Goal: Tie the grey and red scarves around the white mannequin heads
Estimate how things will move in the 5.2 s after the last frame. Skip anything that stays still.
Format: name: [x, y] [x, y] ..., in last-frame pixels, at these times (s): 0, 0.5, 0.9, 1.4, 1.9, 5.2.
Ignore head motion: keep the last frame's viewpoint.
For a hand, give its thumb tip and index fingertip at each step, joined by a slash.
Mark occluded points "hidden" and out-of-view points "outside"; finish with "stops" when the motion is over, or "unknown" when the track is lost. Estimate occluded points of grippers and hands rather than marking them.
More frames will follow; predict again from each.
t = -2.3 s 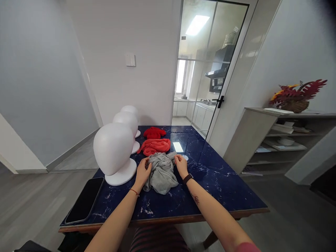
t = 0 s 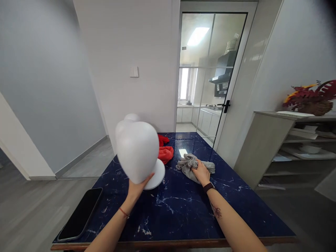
grey scarf: [192, 167] [194, 164] [193, 167] [193, 167] [191, 167] [222, 188]
white mannequin head: [138, 153] [158, 155] [160, 156] [165, 158] [159, 155] [158, 152]
left hand: [150, 174]/[140, 166] [165, 174]/[151, 162] [168, 177]/[151, 163] [171, 178]/[155, 164] [167, 176]/[150, 161] [181, 201]/[189, 198]
right hand: [193, 167]/[195, 160] [194, 165]/[197, 159] [192, 168]/[194, 161] [192, 168]/[194, 161] [191, 169]/[194, 161] [251, 144]/[249, 141]

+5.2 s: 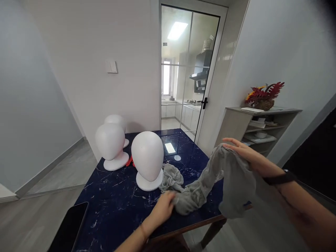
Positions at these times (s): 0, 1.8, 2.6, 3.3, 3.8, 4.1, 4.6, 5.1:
grey scarf: [205, 183] [161, 187] [166, 215] [165, 219] [170, 114] [145, 124] [150, 126] [162, 113]
left hand: [172, 201]/[179, 195] [112, 200]/[117, 195] [129, 228]/[136, 225] [110, 228]/[105, 247] unknown
right hand: [225, 144]/[223, 141] [210, 166]/[206, 158] [182, 213]/[182, 213] [206, 195]/[208, 199] [173, 111]/[173, 113] [154, 112]/[153, 113] [131, 114]/[133, 117] [173, 111]/[173, 113]

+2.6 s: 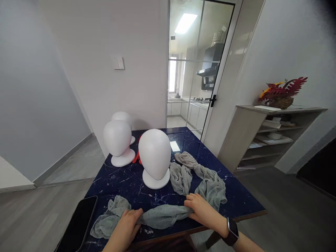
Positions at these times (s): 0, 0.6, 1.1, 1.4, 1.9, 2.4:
grey scarf: [173, 212] [173, 218] [179, 110] [153, 120] [158, 123] [170, 110]
left hand: [137, 222]/[143, 220] [120, 222]/[115, 240] unknown
right hand: [189, 212]/[190, 212] [218, 196]/[219, 200] [183, 107]/[182, 109] [162, 108]/[161, 110] [140, 110]/[141, 113] [182, 108]/[182, 110]

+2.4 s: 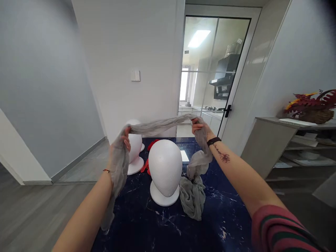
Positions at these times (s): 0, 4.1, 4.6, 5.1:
grey scarf: [184, 120] [165, 133] [174, 200] [177, 208]
left hand: [123, 137]/[127, 130] [163, 201]/[164, 198] [164, 201]/[165, 200] [165, 200]/[166, 206]
right hand: [195, 119]/[196, 121] [159, 107]/[156, 114] [189, 136]/[189, 140] [198, 178]/[194, 182]

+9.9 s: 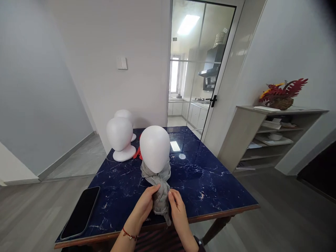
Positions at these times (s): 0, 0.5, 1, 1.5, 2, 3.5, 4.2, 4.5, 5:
grey scarf: [161, 186] [159, 185] [158, 185] [157, 181] [158, 180] [155, 175] [156, 187] stops
left hand: [161, 184]/[165, 188] [158, 189]/[155, 183] [160, 182]/[159, 178] [158, 180]/[158, 177] [156, 179]/[158, 182] [136, 184]/[135, 183] [150, 181]/[151, 184] [153, 182]/[153, 187] [147, 179]/[144, 162]
right hand: [164, 195]/[162, 191] [171, 189]/[170, 184] [161, 191]/[159, 191] unknown

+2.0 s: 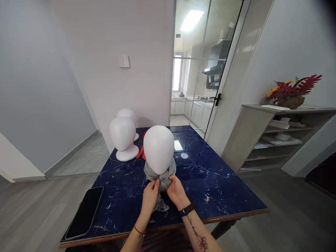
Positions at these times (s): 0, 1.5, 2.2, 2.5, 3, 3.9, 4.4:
grey scarf: [162, 181] [158, 176] [160, 188] [158, 187] [158, 188] [161, 187] [165, 184]
left hand: [160, 181]/[162, 183] [140, 185]/[139, 184] [154, 182]/[155, 185] [157, 183]/[157, 188] [151, 180]/[148, 162] [152, 183]/[149, 171] [159, 181]/[153, 172]
right hand: [168, 176]/[166, 174] [177, 164]/[176, 165] [172, 191]/[172, 187] [162, 189]/[163, 193] [161, 183]/[163, 186] [179, 175]/[176, 166] [172, 164]/[170, 162]

